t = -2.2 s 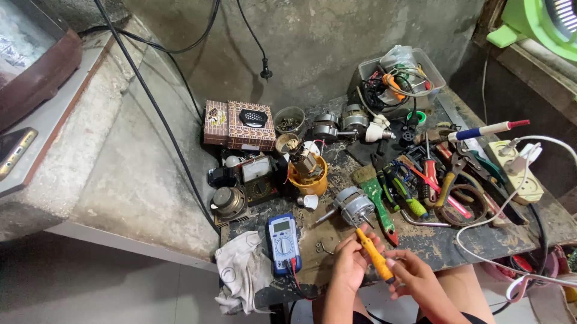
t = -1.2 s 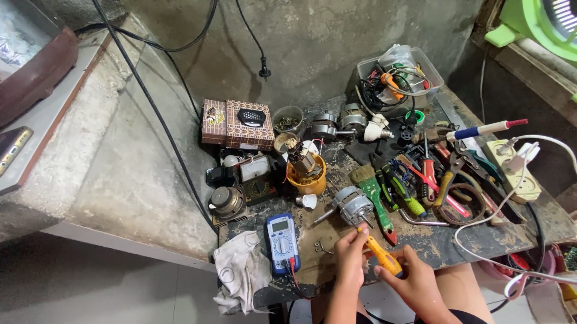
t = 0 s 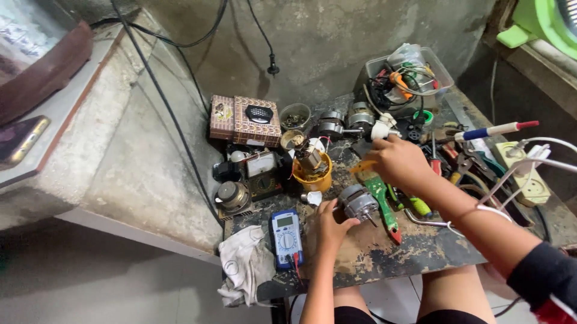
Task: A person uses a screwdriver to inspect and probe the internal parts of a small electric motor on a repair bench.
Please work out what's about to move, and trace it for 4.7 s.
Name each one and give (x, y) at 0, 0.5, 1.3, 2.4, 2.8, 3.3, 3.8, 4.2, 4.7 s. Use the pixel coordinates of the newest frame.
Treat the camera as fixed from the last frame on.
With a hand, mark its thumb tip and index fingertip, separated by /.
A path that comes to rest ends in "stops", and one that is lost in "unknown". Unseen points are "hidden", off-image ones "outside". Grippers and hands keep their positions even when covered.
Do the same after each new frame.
yellow-handled screwdriver: (363, 167) (358, 169) (365, 179) (360, 203) stops
left hand: (359, 221)/(335, 200) (357, 222)/(336, 201) (358, 224)/(339, 206) (344, 208)/(347, 207) (346, 211)/(346, 210) (335, 214)/(339, 212) (349, 212)/(351, 210) stops
right hand: (372, 167)/(375, 163) (368, 165)/(372, 161) (372, 177)/(374, 174) (354, 215)/(359, 200) stops

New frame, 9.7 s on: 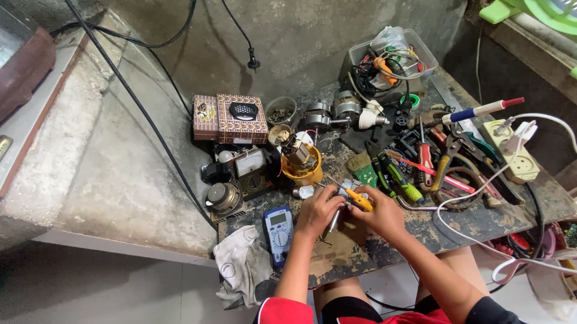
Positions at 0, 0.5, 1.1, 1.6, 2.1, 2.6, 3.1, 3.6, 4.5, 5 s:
yellow-handled screwdriver: (356, 197) (393, 225) (386, 223) (382, 220) (376, 224) (379, 220) (387, 230) (373, 210) (376, 208) (395, 216)
slim metal socket wrench: (334, 221) (332, 219) (332, 218) (330, 218) (329, 217) (330, 218) (331, 217) (331, 214) (332, 208) (327, 217)
left hand: (345, 202)/(341, 201) (337, 201)/(337, 197) (338, 202)/(338, 197) (336, 200)/(337, 196) (335, 200)/(336, 200) (339, 201)/(339, 202) (338, 201)/(338, 201) (343, 202)/(337, 198) (344, 207)/(332, 193) (364, 200)/(367, 207)
right hand: (351, 211)/(354, 194) (396, 232)/(399, 224) (390, 231)/(392, 223) (383, 225)/(389, 224) (373, 239)/(379, 224) (380, 228)/(385, 215) (377, 221)/(374, 228) (382, 213)/(380, 213) (380, 218)/(373, 210) (379, 218)/(373, 213)

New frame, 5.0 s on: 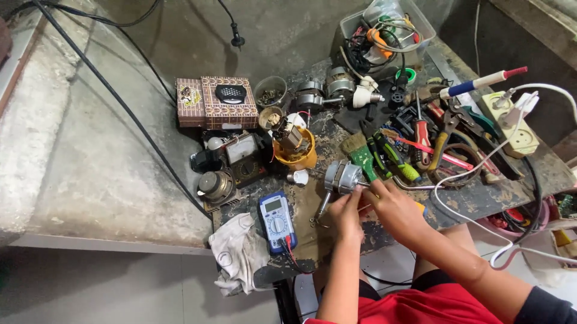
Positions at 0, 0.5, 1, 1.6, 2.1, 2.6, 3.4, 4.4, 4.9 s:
yellow-handled screwdriver: (392, 200) (383, 197) (381, 206) (383, 203) (383, 205) (383, 207) (382, 203) (382, 204) (379, 206)
left hand: (359, 185)/(363, 191) (352, 188)/(358, 184) (357, 189)/(361, 188) (361, 190)/(363, 192) (362, 197)/(360, 184) (364, 196)/(360, 185) (366, 198)/(362, 183) stops
right hand: (375, 202)/(369, 198) (400, 208)/(394, 197) (391, 224)/(383, 213) (400, 219)/(394, 218) (395, 218)/(396, 205) (395, 216)/(395, 193) (397, 221)/(394, 202) (392, 221)/(390, 198) (395, 212)/(394, 195)

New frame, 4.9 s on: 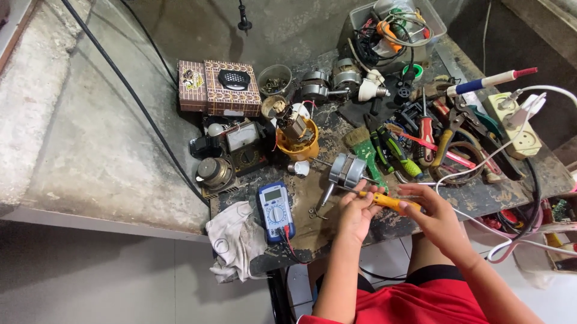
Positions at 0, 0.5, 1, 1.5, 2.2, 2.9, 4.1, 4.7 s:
yellow-handled screwdriver: (382, 200) (393, 201) (390, 200) (389, 200) (390, 201) (405, 192) (396, 201) (391, 200)
left hand: (372, 193)/(364, 180) (340, 189)/(339, 183) (337, 176)/(335, 176) (343, 181)/(335, 178) (346, 189)/(336, 179) (366, 179)/(347, 153) (366, 187)/(353, 156) (361, 188)/(352, 158)
right hand: (400, 206)/(399, 189) (406, 213)/(402, 201) (404, 212)/(400, 201) (401, 210)/(397, 199) (403, 213)/(400, 200) (416, 203)/(415, 196) (395, 210)/(398, 205) (395, 204)/(394, 204)

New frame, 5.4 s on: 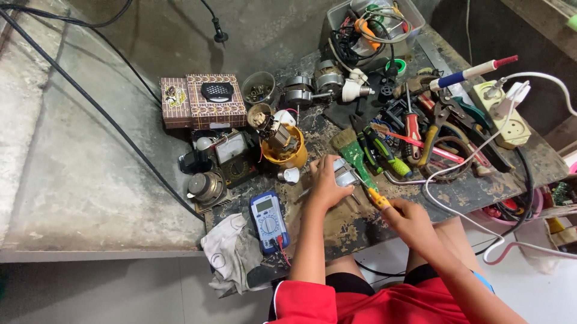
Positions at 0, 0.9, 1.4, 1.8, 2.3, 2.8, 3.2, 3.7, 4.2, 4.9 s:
yellow-handled screwdriver: (380, 201) (384, 195) (388, 191) (389, 189) (392, 187) (392, 186) (390, 186) (389, 188) (393, 189) (396, 188)
left hand: (349, 192)/(338, 162) (387, 183)/(374, 192) (378, 181)/(380, 186) (388, 176)/(385, 183) (389, 177)/(387, 177) (387, 182)/(384, 173) (386, 185)/(381, 170) (387, 183)/(379, 171) (391, 183)/(396, 193) (343, 162)/(340, 158)
right hand: (384, 210)/(381, 212) (389, 209)/(385, 190) (402, 201)/(400, 196) (405, 207)/(401, 195) (404, 208)/(404, 192) (403, 205)/(408, 189) (406, 199)/(406, 186) (405, 198)/(405, 183) (406, 203)/(411, 188) (409, 203)/(413, 190)

